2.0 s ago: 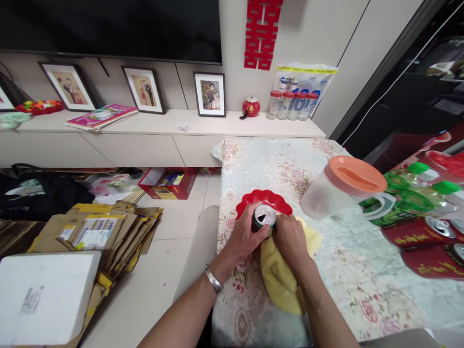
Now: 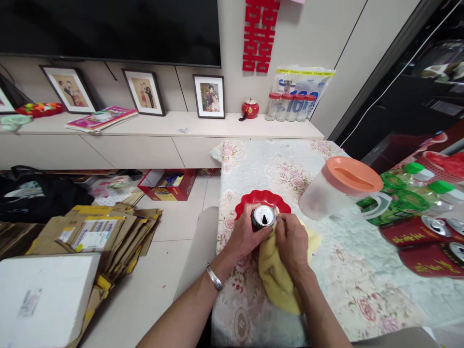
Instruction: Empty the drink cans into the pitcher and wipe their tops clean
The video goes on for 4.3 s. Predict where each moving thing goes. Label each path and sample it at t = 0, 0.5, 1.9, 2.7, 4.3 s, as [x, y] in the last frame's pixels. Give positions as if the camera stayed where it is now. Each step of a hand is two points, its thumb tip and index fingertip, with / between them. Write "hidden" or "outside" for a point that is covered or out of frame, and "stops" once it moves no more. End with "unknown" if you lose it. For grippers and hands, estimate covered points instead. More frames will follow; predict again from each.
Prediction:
green drink can: [262, 219] [261, 221] [262, 221] [263, 222] [290, 215]
yellow cloth: [278, 269] [280, 271] [280, 269] [280, 270] [286, 254]
left hand: [273, 228]/[263, 208] [267, 230]/[261, 208] [267, 231]/[265, 203] [267, 233]/[267, 208] [266, 245]/[250, 216]
right hand: [280, 220]/[275, 223] [277, 226]/[273, 228] [274, 224]/[268, 225] [276, 224]/[267, 218] [272, 222]/[281, 203]

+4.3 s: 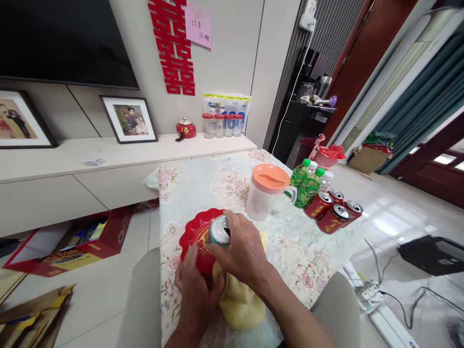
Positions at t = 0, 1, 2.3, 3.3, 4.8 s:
green drink can: [219, 234] [312, 228] [314, 220] stops
yellow cloth: [241, 295] [241, 295] [241, 295] [238, 262] [270, 271]
left hand: [219, 269]/[195, 245] [222, 270]/[200, 244] [221, 272]/[206, 247] [223, 273]/[220, 258] [211, 266]/[218, 261]
right hand: [215, 243]/[221, 220] [309, 225]/[323, 216] [306, 226]/[318, 235] [241, 286]/[230, 263] [282, 198]/[285, 203]

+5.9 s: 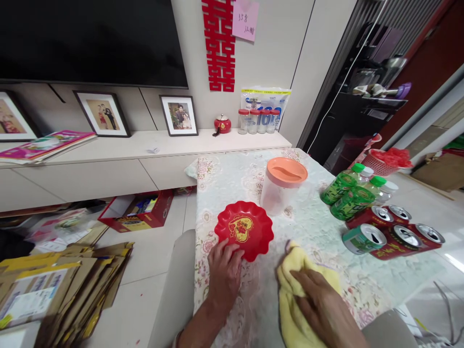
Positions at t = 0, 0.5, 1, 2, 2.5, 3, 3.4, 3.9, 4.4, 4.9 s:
yellow cloth: [303, 293] [309, 292] [328, 289] stops
clear plastic pitcher: [281, 189] [281, 189] [281, 189] [281, 189] [281, 189] [281, 189] [281, 189] [289, 200] [302, 225] [299, 224]
orange pitcher lid: [287, 171] [287, 171] [287, 171] [287, 171] [287, 171] [287, 171] [287, 171] [287, 171] [287, 171] [312, 205]
left hand: [235, 256]/[243, 252] [236, 259]/[241, 246] [242, 292]/[247, 252] [245, 281]/[240, 258] [245, 281]/[240, 257] [252, 284]/[260, 260] [238, 261]/[246, 252] [240, 255]/[247, 254] [309, 251]/[267, 193] [307, 241]/[274, 194]
right hand: [299, 290]/[287, 271] [304, 270]/[305, 255] [275, 300]/[270, 260] [283, 282]/[301, 256] [280, 280]/[297, 254] [275, 281]/[274, 253] [317, 215]/[322, 206] [315, 212]/[318, 222] [346, 243]/[343, 242] [308, 201]/[315, 203]

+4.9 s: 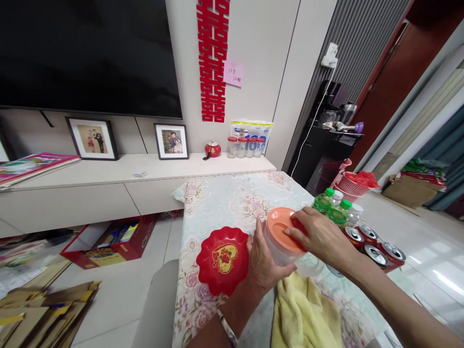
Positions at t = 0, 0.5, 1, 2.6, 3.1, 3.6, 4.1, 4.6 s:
orange pitcher lid: [287, 230] [285, 228] [286, 227] hidden [256, 298] [232, 261] [228, 260] [232, 256]
left hand: [291, 265]/[258, 220] [290, 264]/[263, 221] [289, 262]/[267, 223] [283, 271]/[262, 236] [237, 283]/[241, 266] [215, 249]/[222, 241] [216, 249]/[217, 249] [270, 297]/[279, 286]
right hand: [287, 225]/[294, 227] [291, 227]/[300, 236] [289, 226]/[298, 232] unknown

